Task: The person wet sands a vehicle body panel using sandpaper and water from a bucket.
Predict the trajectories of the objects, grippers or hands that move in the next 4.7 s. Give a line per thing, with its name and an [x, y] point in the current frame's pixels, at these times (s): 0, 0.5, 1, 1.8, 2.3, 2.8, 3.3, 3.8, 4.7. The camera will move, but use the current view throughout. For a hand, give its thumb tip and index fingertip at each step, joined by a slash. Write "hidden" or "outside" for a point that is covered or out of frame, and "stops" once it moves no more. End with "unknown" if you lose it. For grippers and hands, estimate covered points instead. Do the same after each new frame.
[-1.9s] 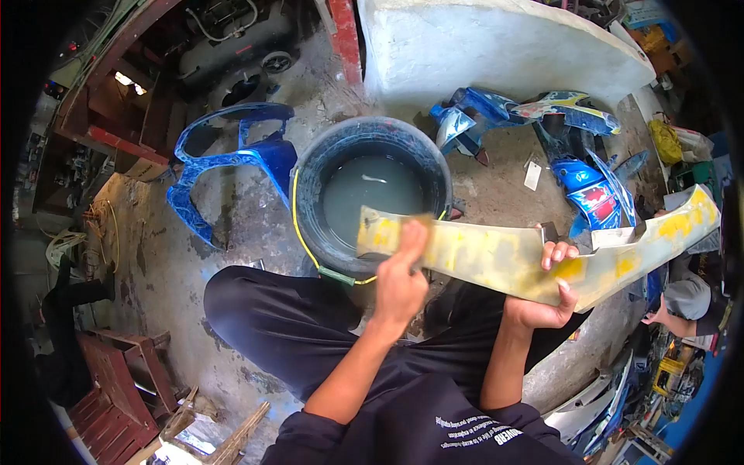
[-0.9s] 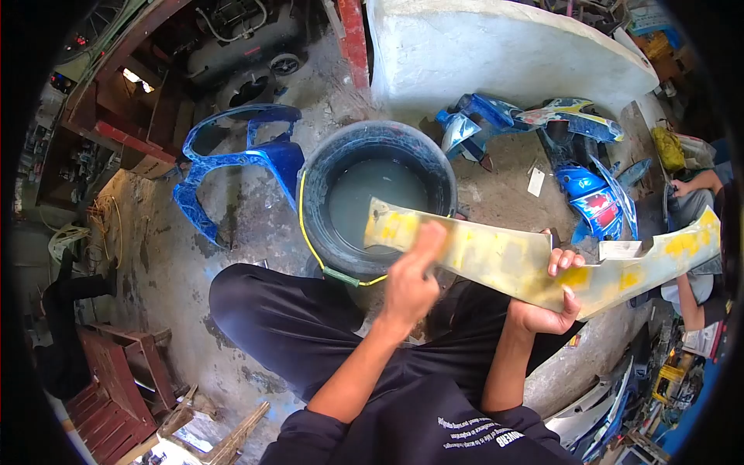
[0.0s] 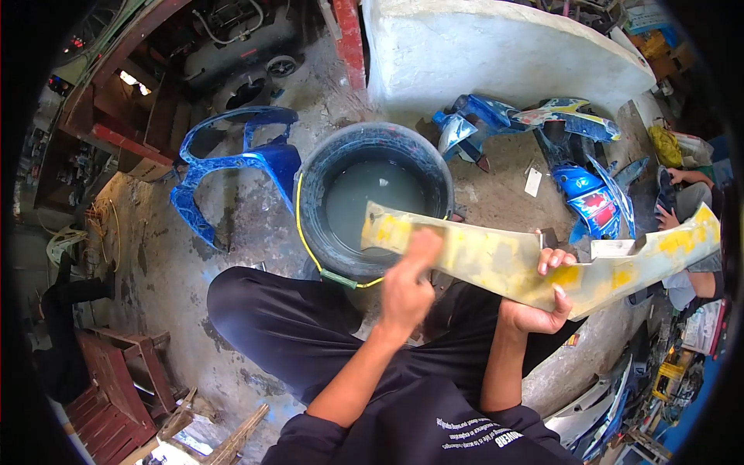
long yellow and grey body panel: [527, 270] [516, 270] [510, 268] [505, 267] [505, 268] [510, 269] [516, 268] [515, 268] [507, 267]
folded brown sandpaper: [429, 241] [444, 246] [442, 245] [433, 241] [420, 235] [452, 251] [412, 229] [450, 247] [457, 246]
left hand: [414, 277]/[435, 237] [431, 284]/[456, 244] [432, 284]/[454, 241] [423, 278]/[443, 233] [414, 266]/[431, 222] [432, 288]/[460, 250] [406, 265]/[422, 226] [430, 278]/[455, 239] [444, 283]/[465, 236]
right hand: [560, 294]/[569, 258] [545, 296]/[553, 260] [540, 294]/[546, 259] [536, 289]/[542, 253] [537, 294]/[543, 257] [539, 295]/[545, 258] [548, 292]/[553, 258] [548, 292]/[551, 257] [537, 291]/[541, 256]

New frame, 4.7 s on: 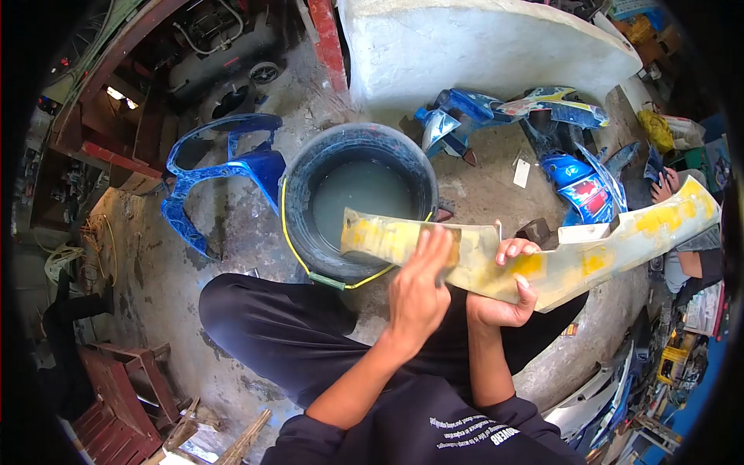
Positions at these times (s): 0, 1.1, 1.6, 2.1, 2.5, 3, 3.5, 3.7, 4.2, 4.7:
long yellow and grey body panel: [491, 262] [498, 259] [510, 262] [512, 265] [513, 265] [511, 263] [514, 266] [511, 266] [517, 269] [524, 270]
folded brown sandpaper: [439, 243] [401, 235] [374, 229] [432, 261] [420, 251] [378, 241] [417, 252] [389, 243] [373, 239] [406, 245]
left hand: [429, 281]/[447, 232] [406, 249]/[408, 224] [370, 241]/[366, 219] [424, 289]/[429, 251] [436, 273]/[418, 245] [390, 252]/[384, 228] [426, 270]/[425, 249] [396, 251]/[396, 236] [387, 254]/[380, 231] [411, 261]/[414, 239]
right hand: [523, 285]/[526, 248] [530, 281]/[535, 245] [544, 282]/[548, 249] [546, 287]/[551, 254] [544, 286]/[549, 252] [542, 284]/[547, 249] [545, 286]/[550, 252] [544, 284]/[548, 250] [549, 290]/[555, 257] [556, 289]/[562, 255]

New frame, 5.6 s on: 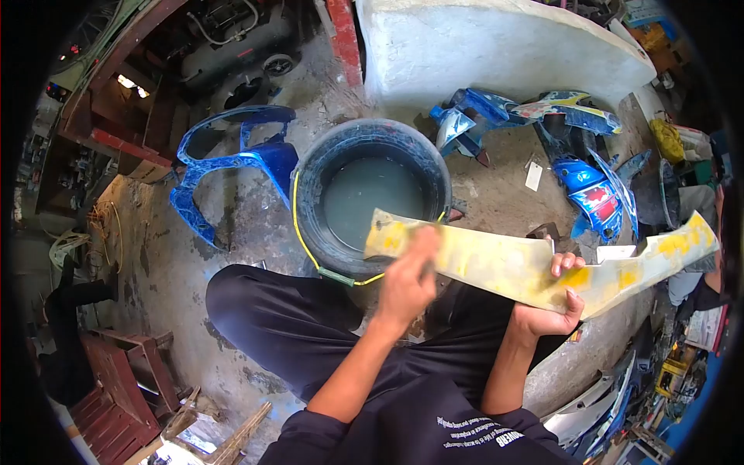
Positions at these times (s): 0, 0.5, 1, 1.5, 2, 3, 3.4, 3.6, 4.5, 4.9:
long yellow and grey body panel: [539, 273] [542, 274] [543, 273] [544, 272] [543, 274] [533, 291] [535, 274] [537, 269] [543, 271] [545, 271]
folded brown sandpaper: [425, 241] [413, 234] [381, 227] [425, 243] [394, 231] [413, 243] [426, 251] [405, 238] [387, 230] [421, 237]
left hand: [431, 256]/[435, 234] [425, 255]/[425, 229] [394, 242]/[391, 217] [421, 268]/[433, 240] [410, 251]/[407, 226] [420, 265]/[421, 242] [432, 276]/[434, 250] [416, 257]/[414, 236] [401, 241]/[396, 227] [428, 253]/[427, 233]

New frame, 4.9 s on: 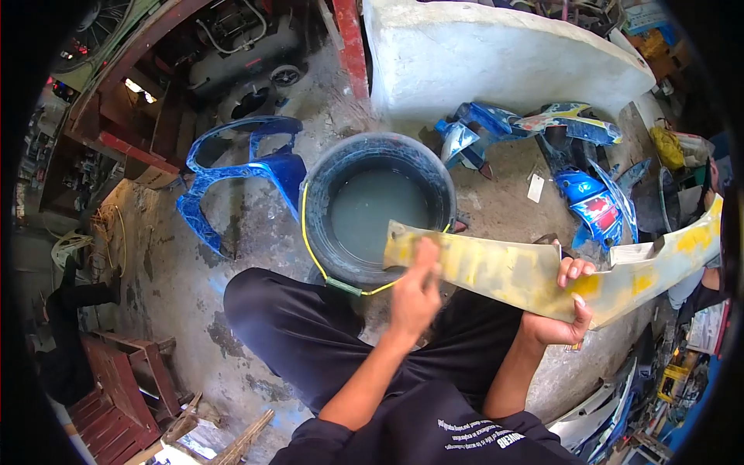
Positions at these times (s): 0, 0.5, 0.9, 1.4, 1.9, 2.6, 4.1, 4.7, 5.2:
long yellow and grey body panel: [546, 281] [547, 284] [553, 282] [555, 282] [557, 281] [565, 282] stops
folded brown sandpaper: [428, 249] [396, 234] [433, 241] [398, 231] [430, 233] [383, 226] [405, 232] [413, 236] [385, 231]
left hand: [435, 265]/[434, 245] [403, 243]/[398, 229] [439, 258]/[440, 240] [405, 242]/[401, 229] [434, 250]/[434, 232] [396, 246]/[394, 226] [408, 255]/[410, 235] [416, 259]/[422, 243] [390, 250]/[388, 229]

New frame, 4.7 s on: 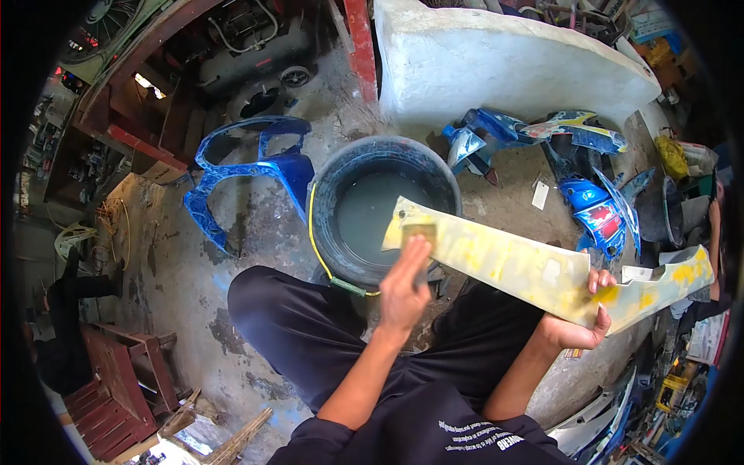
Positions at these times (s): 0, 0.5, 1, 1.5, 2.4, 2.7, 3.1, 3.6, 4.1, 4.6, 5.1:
folded brown sandpaper: [418, 238] [392, 233] [394, 233] [419, 241] [398, 235] [395, 232] [390, 232] [394, 231] [417, 237] [387, 231] [420, 237]
left hand: [421, 261]/[428, 245] [395, 251]/[394, 231] [408, 261]/[414, 237] [422, 265]/[428, 248] [402, 263]/[405, 238] [403, 252]/[402, 233] [401, 247]/[401, 229] [413, 256]/[416, 235] [423, 258]/[426, 240] [399, 245]/[396, 226] [423, 263]/[427, 240]

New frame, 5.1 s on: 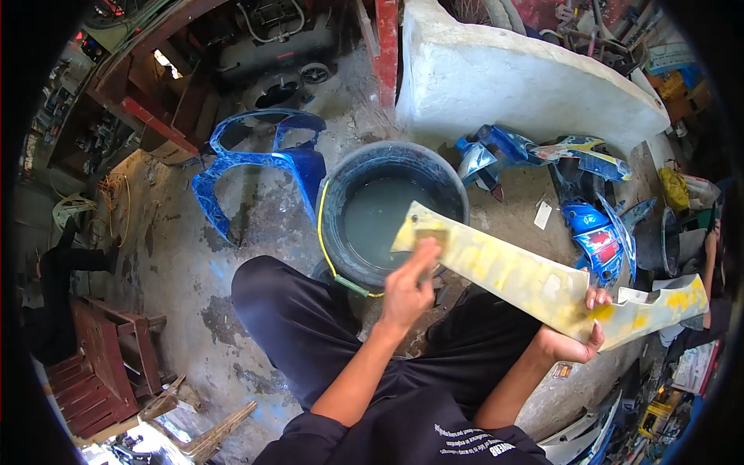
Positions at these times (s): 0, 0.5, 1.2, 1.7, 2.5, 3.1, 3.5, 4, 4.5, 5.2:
folded brown sandpaper: [430, 243] [399, 235] [430, 236] [395, 215] [428, 226] [432, 228] [416, 222] [421, 241] [394, 235] [421, 236]
left hand: [430, 268]/[437, 246] [407, 250]/[407, 235] [434, 260]/[437, 238] [411, 232]/[407, 213] [436, 254]/[443, 227] [431, 249]/[432, 224] [425, 244]/[423, 224] [425, 265]/[428, 242] [405, 250]/[403, 229] [425, 258]/[428, 241]

